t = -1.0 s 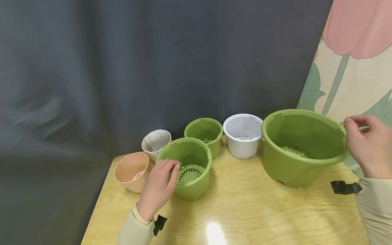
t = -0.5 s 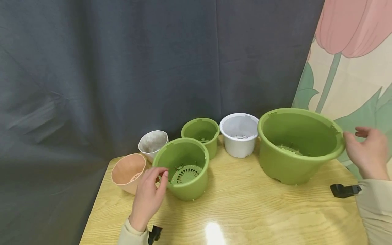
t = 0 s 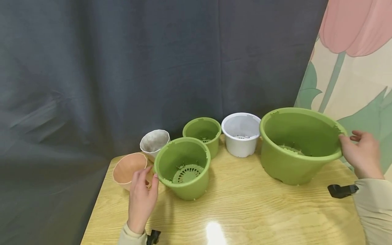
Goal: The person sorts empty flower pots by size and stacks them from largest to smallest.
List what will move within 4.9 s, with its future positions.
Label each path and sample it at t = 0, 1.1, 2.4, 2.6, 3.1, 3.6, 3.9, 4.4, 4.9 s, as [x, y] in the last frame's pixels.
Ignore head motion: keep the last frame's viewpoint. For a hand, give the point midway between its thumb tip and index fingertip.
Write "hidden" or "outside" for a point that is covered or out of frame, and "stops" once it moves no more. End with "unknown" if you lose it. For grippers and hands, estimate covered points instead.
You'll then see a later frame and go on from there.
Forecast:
large green flower pot: [301, 145] [301, 144] [295, 151] [294, 152] [291, 156] [287, 159] [284, 161] [278, 164] [278, 164]
left hand: [158, 171] [157, 170] [161, 171] [162, 171] [163, 172] [165, 173] stops
right hand: [356, 132] [348, 132] [340, 134] [337, 135] [331, 136] [325, 137] [321, 138] [315, 139] [315, 139]

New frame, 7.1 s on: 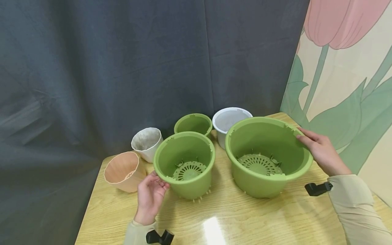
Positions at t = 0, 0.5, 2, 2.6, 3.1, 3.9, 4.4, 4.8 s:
medium green flower pot: [185, 165] [187, 164] [193, 150] [196, 144] [195, 140] [194, 133] [207, 130] [217, 127]
left hand: [163, 175] [164, 173] [169, 160] [168, 152] [166, 149] [163, 146] [174, 141] [184, 138]

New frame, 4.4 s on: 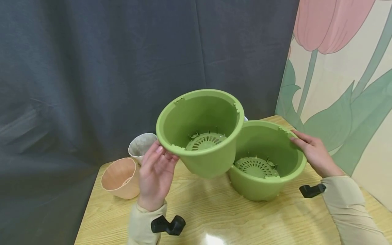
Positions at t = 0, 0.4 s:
medium green flower pot: [202, 131] [212, 128]
left hand: [170, 143] [179, 140]

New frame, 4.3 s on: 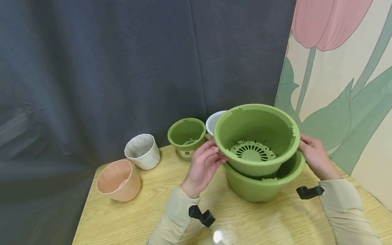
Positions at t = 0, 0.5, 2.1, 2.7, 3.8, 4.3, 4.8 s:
medium green flower pot: [256, 140] [257, 145] [259, 151] stops
left hand: [224, 147] [225, 149] [227, 149] [230, 151] stops

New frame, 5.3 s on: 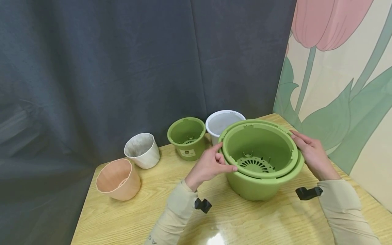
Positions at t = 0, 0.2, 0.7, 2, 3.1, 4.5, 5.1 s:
left hand: [233, 154] [233, 154] [234, 154] [234, 154] [234, 154] [235, 152] [205, 143]

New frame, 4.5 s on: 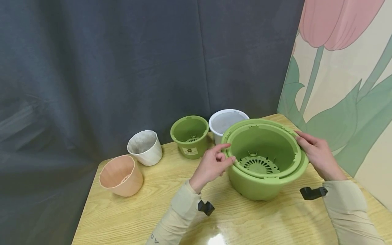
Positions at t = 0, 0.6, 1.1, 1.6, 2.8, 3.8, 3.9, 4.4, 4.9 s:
left hand: [238, 151] [208, 142] [189, 145] [185, 149] [189, 146] [187, 146] [187, 147] [184, 149] [182, 150]

